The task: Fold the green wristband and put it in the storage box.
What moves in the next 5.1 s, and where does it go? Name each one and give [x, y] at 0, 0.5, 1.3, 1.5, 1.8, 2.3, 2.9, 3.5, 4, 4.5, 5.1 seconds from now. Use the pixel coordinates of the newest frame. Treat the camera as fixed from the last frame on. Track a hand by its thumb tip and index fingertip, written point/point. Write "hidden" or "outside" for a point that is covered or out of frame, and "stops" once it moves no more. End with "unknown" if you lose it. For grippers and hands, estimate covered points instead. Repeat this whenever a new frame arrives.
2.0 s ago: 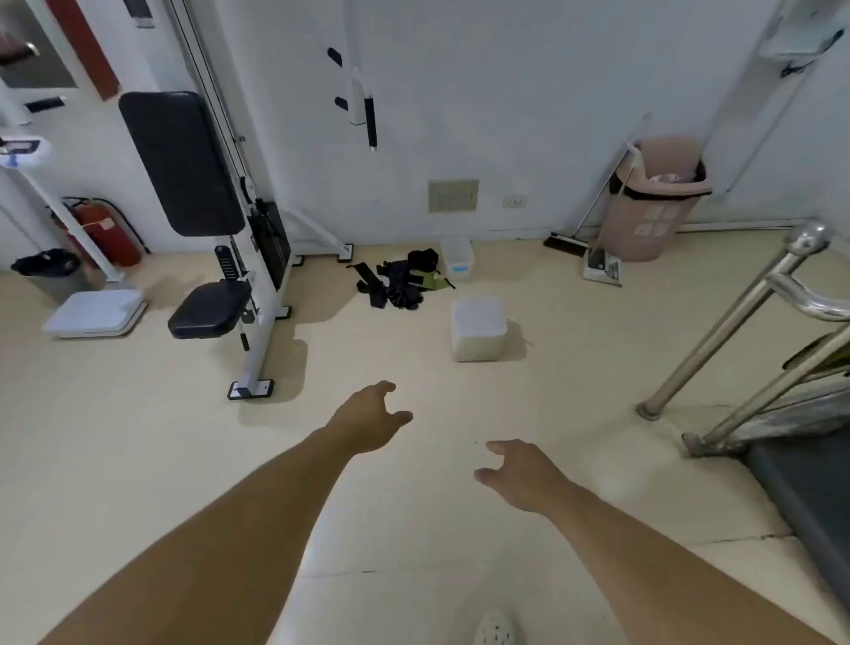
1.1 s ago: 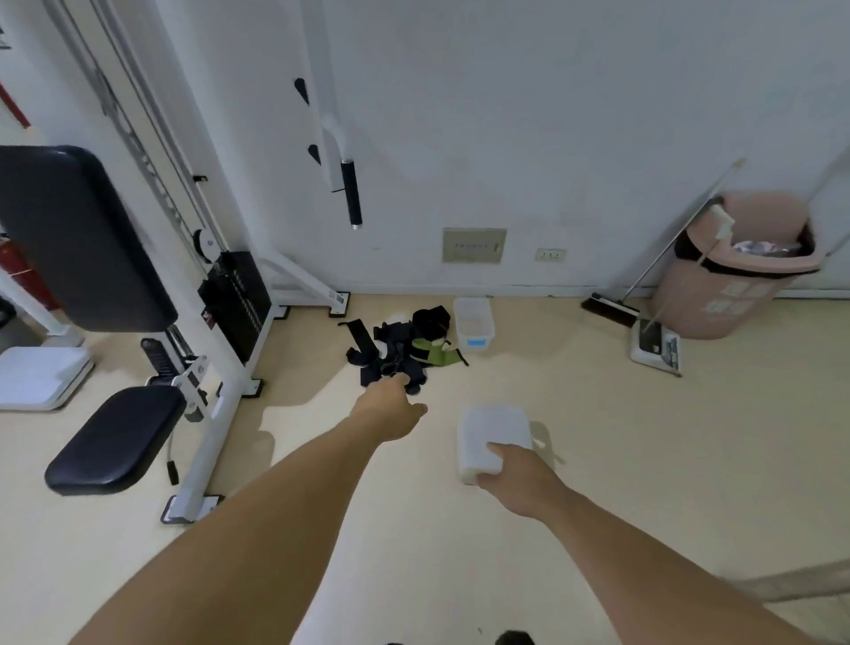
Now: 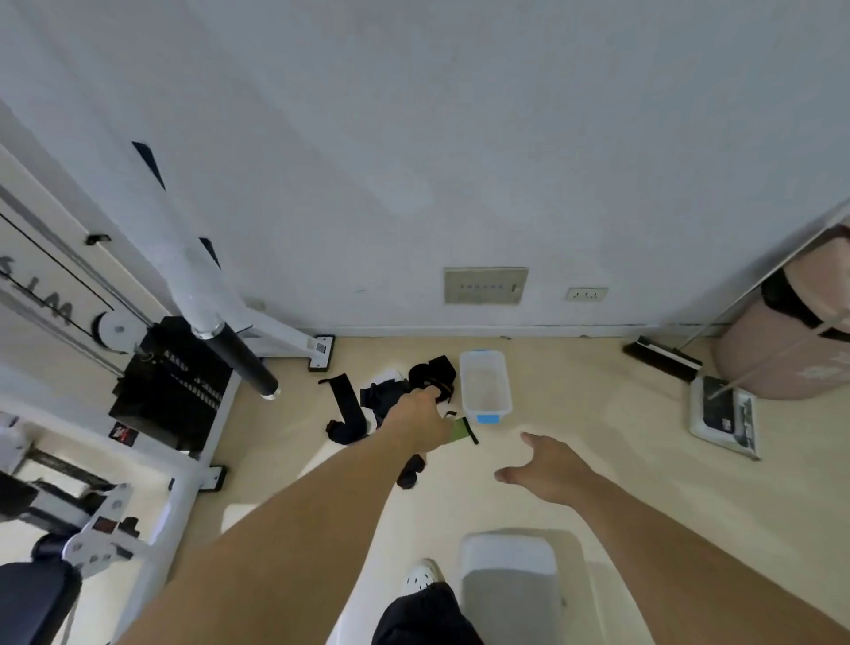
green wristband with black velcro: [458, 430] [458, 430] [458, 430] [439, 425] [418, 452] [431, 464] [408, 395] [408, 384] [407, 383] [411, 365] [421, 398]
left hand: [452, 418]/[434, 386] [440, 369]/[428, 342] [457, 325]/[441, 320] [451, 338]/[444, 336] [428, 377]/[424, 373] [406, 388]/[406, 384] [417, 407]/[406, 385] [418, 374]/[423, 371] [399, 359]/[404, 357] [417, 362]/[417, 357] [420, 368]/[405, 366]
right hand: [496, 471]/[525, 428] [461, 420]/[498, 390] [500, 337]/[503, 323] [489, 340]/[484, 333] [446, 387]/[440, 387] [431, 432]/[424, 430] [421, 387]/[420, 384] [431, 360]/[431, 366] [434, 381]/[428, 383] [425, 369]/[432, 359] [424, 371]/[430, 372]

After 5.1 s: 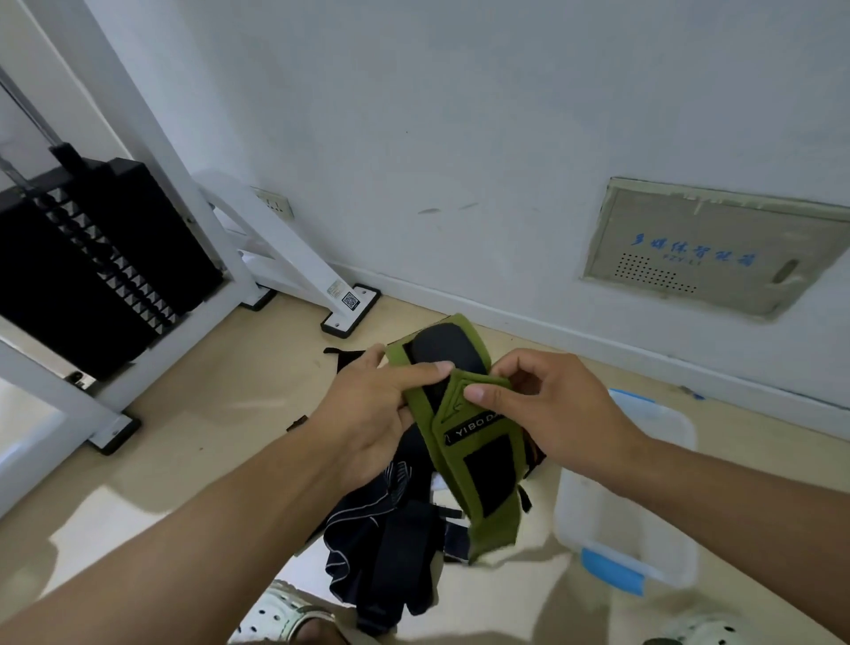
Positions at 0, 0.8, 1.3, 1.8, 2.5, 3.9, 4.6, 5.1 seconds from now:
green wristband with black velcro: [478, 446] [475, 450] [465, 381] [480, 401] [464, 372] [532, 407] [587, 419] [628, 398]
green wristband with black velcro: [432, 359] [407, 340] [413, 302] [410, 331] [399, 326] [432, 421] [462, 387] [425, 404]
left hand: [451, 370]/[426, 355] [432, 343]/[443, 356] [412, 315]/[442, 311] [435, 337]/[460, 331] [387, 320]/[414, 312] [480, 371]/[496, 386] [470, 327]/[496, 321] [448, 361]/[479, 361]
right hand: [463, 383]/[484, 395] [448, 386]/[486, 380] [466, 348]/[484, 394] [493, 338]/[490, 389] [476, 354]/[472, 335] [512, 359]/[493, 372] [535, 300]/[506, 306] [567, 289]/[552, 309]

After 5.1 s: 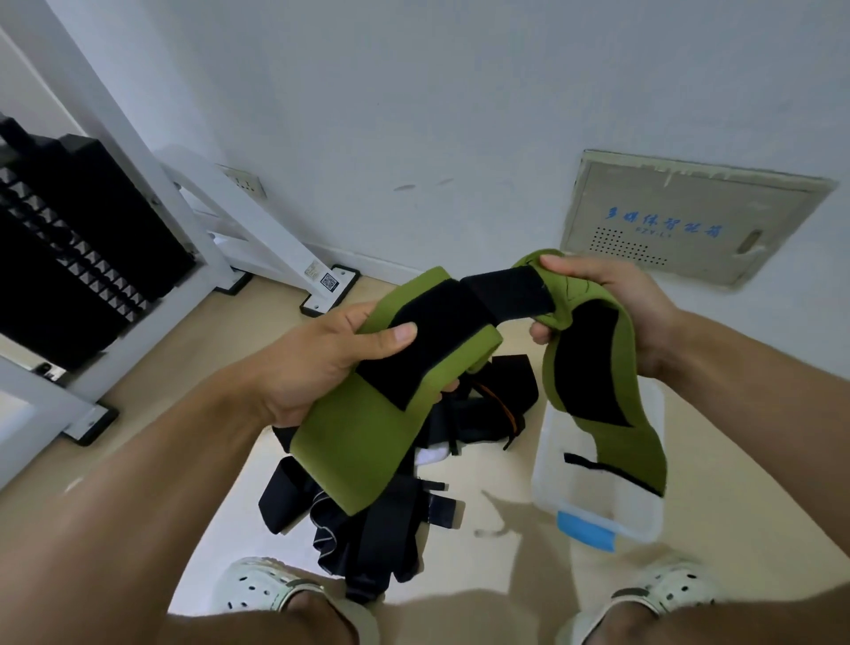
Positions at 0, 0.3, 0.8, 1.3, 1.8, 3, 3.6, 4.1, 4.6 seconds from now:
green wristband with black velcro: [591, 366] [598, 379] [527, 381] [583, 334] [432, 347] [465, 370] [450, 396] [465, 387] [461, 401]
green wristband with black velcro: [396, 379] [382, 378] [416, 394] [326, 384] [412, 471] [439, 376] [422, 391] [410, 403] [416, 409]
left hand: [416, 335]/[449, 335] [407, 352]/[417, 359] [429, 375]/[437, 369] [359, 346]/[346, 351] [447, 376]/[483, 341] [450, 332]/[479, 312] [402, 302]/[429, 319] [395, 310]/[414, 333] [400, 320]/[426, 311]
right hand: [535, 262]/[519, 282] [532, 271]/[515, 291] [489, 359]/[532, 369] [546, 288]/[564, 307] [428, 348]/[453, 349] [456, 350]/[455, 318] [431, 350]/[468, 331] [451, 345]/[452, 318] [461, 360]/[444, 309]

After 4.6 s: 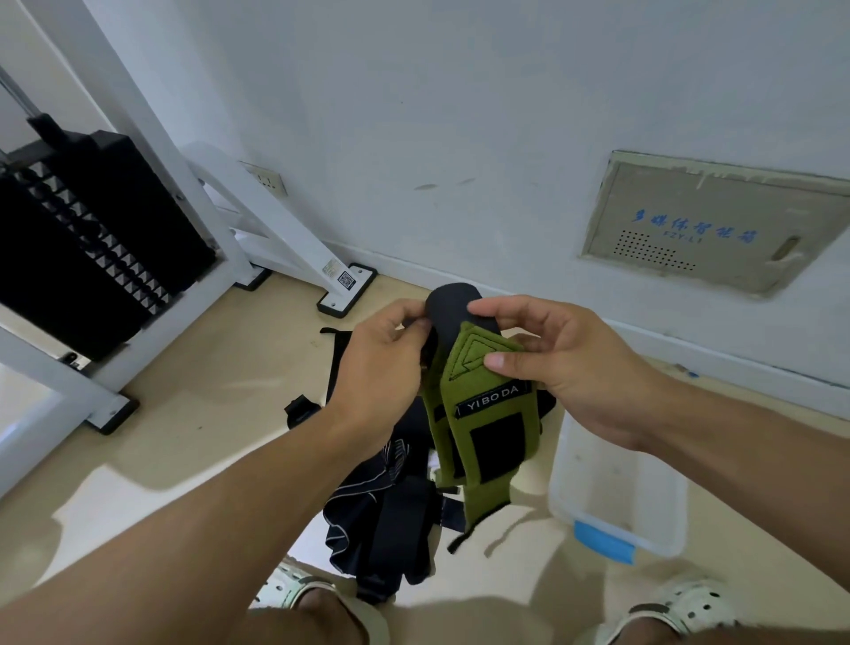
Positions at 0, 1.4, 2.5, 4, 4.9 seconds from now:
green wristband with black velcro: [485, 406] [489, 404] [482, 401] [508, 414] [500, 380]
left hand: [424, 321]/[451, 313] [495, 367]/[472, 305] [474, 374]/[474, 301] [506, 405]/[470, 293] [477, 373]/[511, 393]
right hand: [487, 363]/[470, 310] [488, 352]/[484, 301] [484, 362]/[495, 295] [498, 370]/[486, 352] [482, 385]/[480, 363]

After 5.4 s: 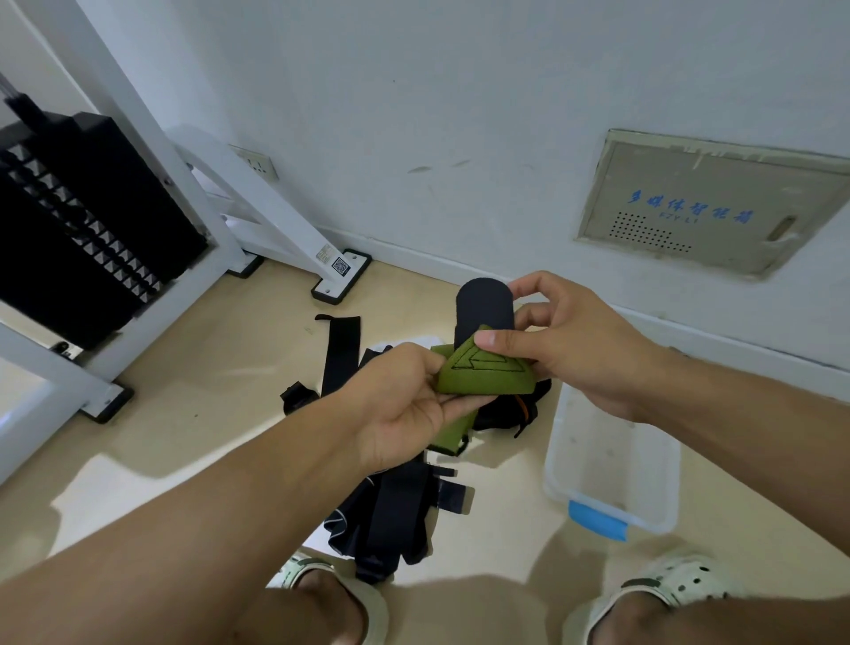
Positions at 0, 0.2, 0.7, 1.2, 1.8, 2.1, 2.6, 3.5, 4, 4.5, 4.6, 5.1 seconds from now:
green wristband with black velcro: [485, 362] [487, 364] [470, 356] [460, 361] [468, 350] [482, 344] [456, 337] [451, 320] [462, 336] [471, 356] [474, 358] [458, 345]
left hand: [457, 384]/[497, 367] [457, 385]/[492, 356] [439, 364]/[478, 347] [447, 360]/[461, 360] [447, 346]/[485, 332] [472, 321]/[488, 321] [437, 324]/[454, 317] [430, 320]/[464, 295] [439, 305]/[460, 297] [464, 324]/[484, 320] [459, 321]/[482, 319] [449, 323]/[468, 319]
right hand: [476, 339]/[491, 302] [476, 333]/[514, 299] [464, 397]/[448, 321] [460, 370]/[451, 351] [462, 342]/[462, 352] [476, 334]/[492, 332] [480, 387]/[461, 312] [477, 331]/[461, 322] [489, 341]/[487, 341] [486, 333]/[492, 332] [481, 332]/[495, 301] [481, 371]/[470, 309]

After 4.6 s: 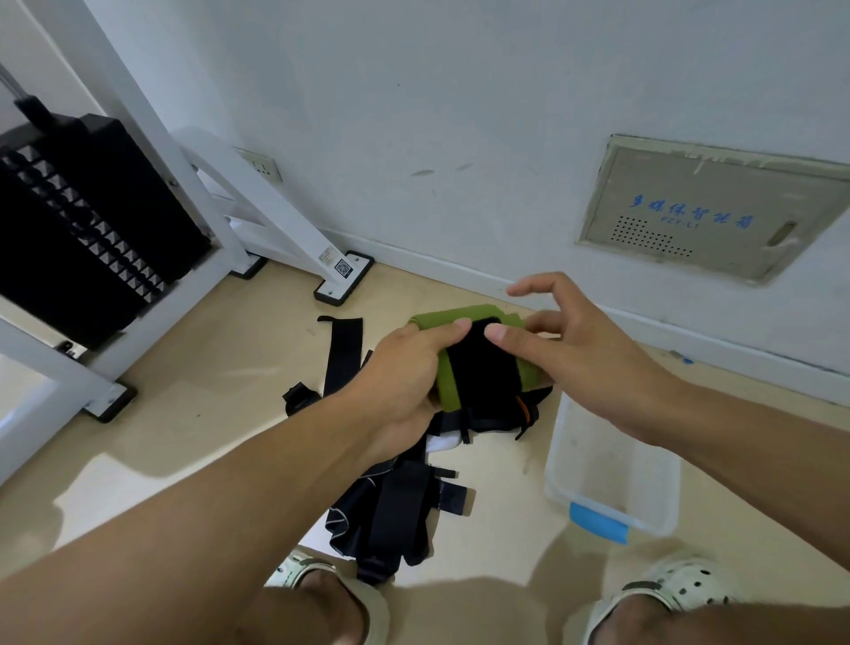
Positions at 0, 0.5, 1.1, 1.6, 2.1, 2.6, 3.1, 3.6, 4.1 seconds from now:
green wristband with black velcro: [478, 359] [462, 346] [475, 328] [472, 339] [466, 343] [469, 339] [474, 336] [473, 325] [481, 321]
left hand: [463, 322]/[485, 321] [453, 324]/[472, 320] [455, 300]/[480, 302] [472, 312]/[475, 303] [455, 309]/[435, 286] [471, 318]/[466, 286] [477, 318]/[474, 298] [478, 354]/[471, 302] [488, 318]/[475, 306]
right hand: [486, 334]/[499, 303] [485, 372]/[475, 311] [498, 307]/[506, 326] [491, 326]/[488, 341] [477, 354]/[490, 283] [484, 337]/[479, 287] [482, 353]/[471, 296] [486, 320]/[466, 328] [507, 315]/[493, 317]

